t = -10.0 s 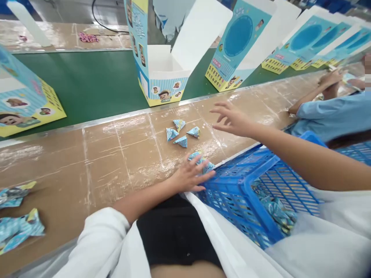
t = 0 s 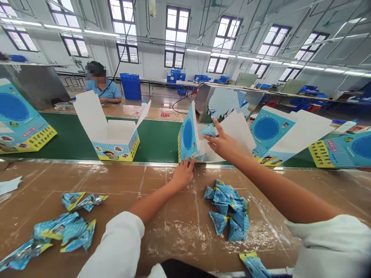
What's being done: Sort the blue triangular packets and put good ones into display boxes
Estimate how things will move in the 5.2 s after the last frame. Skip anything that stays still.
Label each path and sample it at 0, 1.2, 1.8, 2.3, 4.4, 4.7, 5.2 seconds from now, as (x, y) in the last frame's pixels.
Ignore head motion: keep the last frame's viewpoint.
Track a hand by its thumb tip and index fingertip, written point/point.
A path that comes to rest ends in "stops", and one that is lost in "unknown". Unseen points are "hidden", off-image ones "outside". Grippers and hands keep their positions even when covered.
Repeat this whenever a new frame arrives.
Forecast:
open blue display box: (206, 141) (140, 143) stops
blue triangular packet: hidden hidden (206, 198) (211, 220) (174, 190) (190, 204) (192, 182)
blue triangular packet: hidden hidden hidden hidden (225, 151) (200, 170) (197, 173)
left hand: (191, 173)/(194, 160) (190, 192)/(192, 181) (201, 189)/(204, 183) (207, 229)/(207, 220) (169, 204)/(168, 192) (182, 219)/(186, 209) (190, 181)/(195, 170)
right hand: (211, 143)/(206, 139) (218, 191)/(220, 194) (207, 184)/(212, 190) (219, 201)/(220, 193) (201, 171)/(200, 164) (194, 174)/(195, 171) (193, 191)/(193, 162)

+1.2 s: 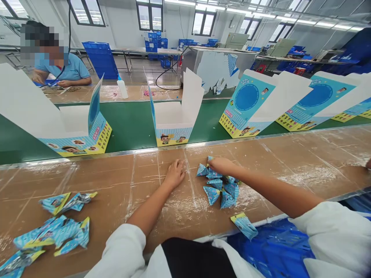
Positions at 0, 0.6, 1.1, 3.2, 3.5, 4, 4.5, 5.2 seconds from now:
blue triangular packet: hidden (199, 176) (204, 204) (159, 186) (180, 196) (183, 166) (217, 138) hidden
blue triangular packet: hidden hidden hidden (215, 128) (190, 152) (188, 156) (218, 134) hidden
left hand: (183, 172)/(184, 161) (193, 170)/(196, 162) (201, 213)/(200, 206) (154, 205)/(153, 188) (172, 216)/(175, 203) (180, 166)/(184, 153) (184, 159)/(181, 148) (213, 197)/(214, 185)
right hand: (210, 166)/(212, 168) (199, 164)/(204, 168) (211, 175)/(212, 168) (191, 153)/(190, 146) (184, 158)/(185, 154) (184, 176)/(182, 145) (209, 134)/(213, 131) outside

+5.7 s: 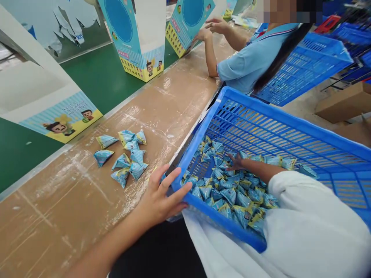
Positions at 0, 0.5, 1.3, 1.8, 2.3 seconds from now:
blue plastic crate: (267, 166) (257, 151) (241, 161) (230, 177) outside
left hand: (184, 203)/(189, 188) (183, 200)/(185, 188) (187, 196)/(188, 185) (191, 198)/(191, 183) (156, 201)/(139, 190)
right hand: (220, 157)/(229, 156) (222, 167)/(226, 162) (219, 168)/(221, 168) (225, 153)/(233, 153) unknown

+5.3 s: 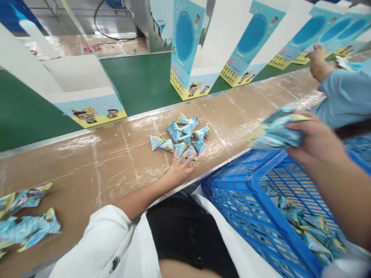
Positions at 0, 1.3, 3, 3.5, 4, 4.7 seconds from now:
open blue display box: (196, 63) (196, 63) (196, 63) (163, 71) (173, 82) (156, 77)
open display box with yellow flap: (87, 93) (87, 93) outside outside stops
handful of blue triangular packets: (277, 131) (130, 117) hidden hidden hidden hidden
small bunch of blue triangular packets: hidden hidden (178, 162) (206, 156) (208, 152) (151, 97)
left hand: (192, 171)/(192, 167) (137, 154)/(132, 146) (75, 131)/(73, 119) (157, 105)/(159, 89) (157, 121)/(160, 110) (145, 119)/(147, 106)
right hand: (262, 125)/(267, 121) (134, 107)/(139, 108) (177, 162)/(180, 155) (205, 159)/(208, 159) (203, 154)/(203, 157) (155, 137)/(153, 137)

